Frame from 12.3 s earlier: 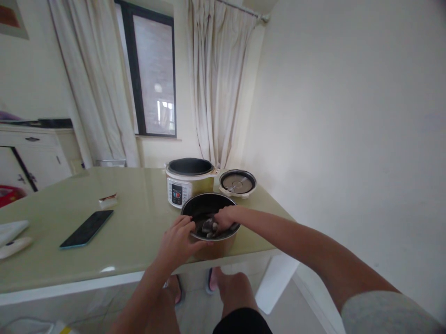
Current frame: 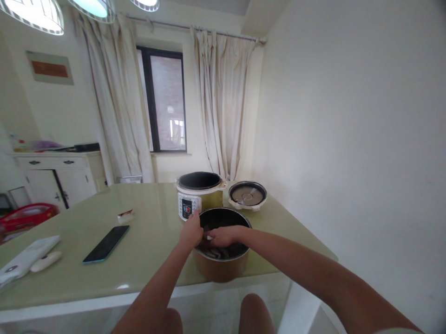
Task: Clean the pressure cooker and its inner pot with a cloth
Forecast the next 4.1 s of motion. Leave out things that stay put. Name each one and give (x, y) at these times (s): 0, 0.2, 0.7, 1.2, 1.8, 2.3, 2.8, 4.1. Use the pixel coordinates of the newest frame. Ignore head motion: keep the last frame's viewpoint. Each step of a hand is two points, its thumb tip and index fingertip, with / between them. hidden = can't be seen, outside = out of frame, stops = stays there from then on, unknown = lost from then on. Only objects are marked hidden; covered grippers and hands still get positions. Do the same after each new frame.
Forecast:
beige patterned cloth: (216, 249) (218, 238) (226, 197) (223, 212) (214, 201) (222, 207) (222, 211) (243, 202)
left hand: (196, 227)/(199, 210) (197, 226)/(200, 212) (201, 211)/(205, 203) (206, 174)/(219, 178) (219, 180)/(218, 169) (197, 178)/(198, 179) (181, 175)/(175, 164) (225, 215)/(218, 219)
right hand: (209, 248)/(207, 247) (212, 221)/(218, 228) (240, 137)/(233, 153) (245, 163)/(254, 171) (221, 205)/(223, 216) (259, 158)/(257, 166) (254, 166)/(253, 159) (250, 145)/(249, 140)

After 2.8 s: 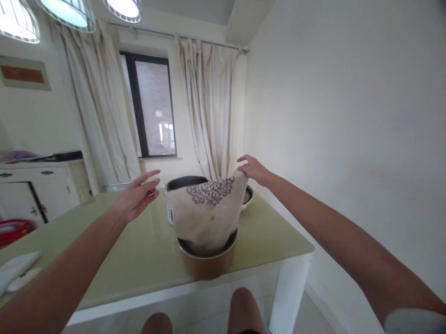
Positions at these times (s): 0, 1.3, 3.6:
beige patterned cloth: (208, 213) (225, 204) (207, 205)
left hand: (165, 181)/(160, 171) (209, 217)/(204, 221) (201, 178)/(202, 182)
right hand: (236, 170)/(235, 162) (229, 151)/(228, 146) (213, 170)/(212, 168)

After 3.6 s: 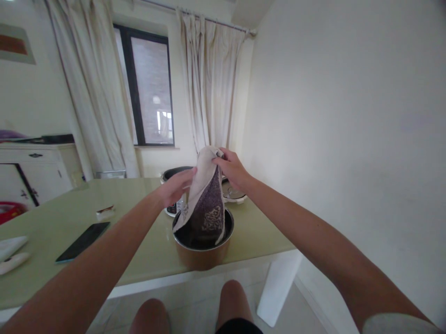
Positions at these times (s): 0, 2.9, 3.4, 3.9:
beige patterned cloth: (205, 197) (217, 222) (216, 216) (214, 210)
copper-colored inner pot with black interior: (203, 240) (201, 234) stops
left hand: (199, 169)/(201, 173) (211, 253)/(201, 253) (224, 238)/(220, 239) (213, 246)/(204, 244)
right hand: (214, 160)/(212, 159) (219, 212)/(222, 210) (218, 214)/(221, 207) (220, 200)/(221, 201)

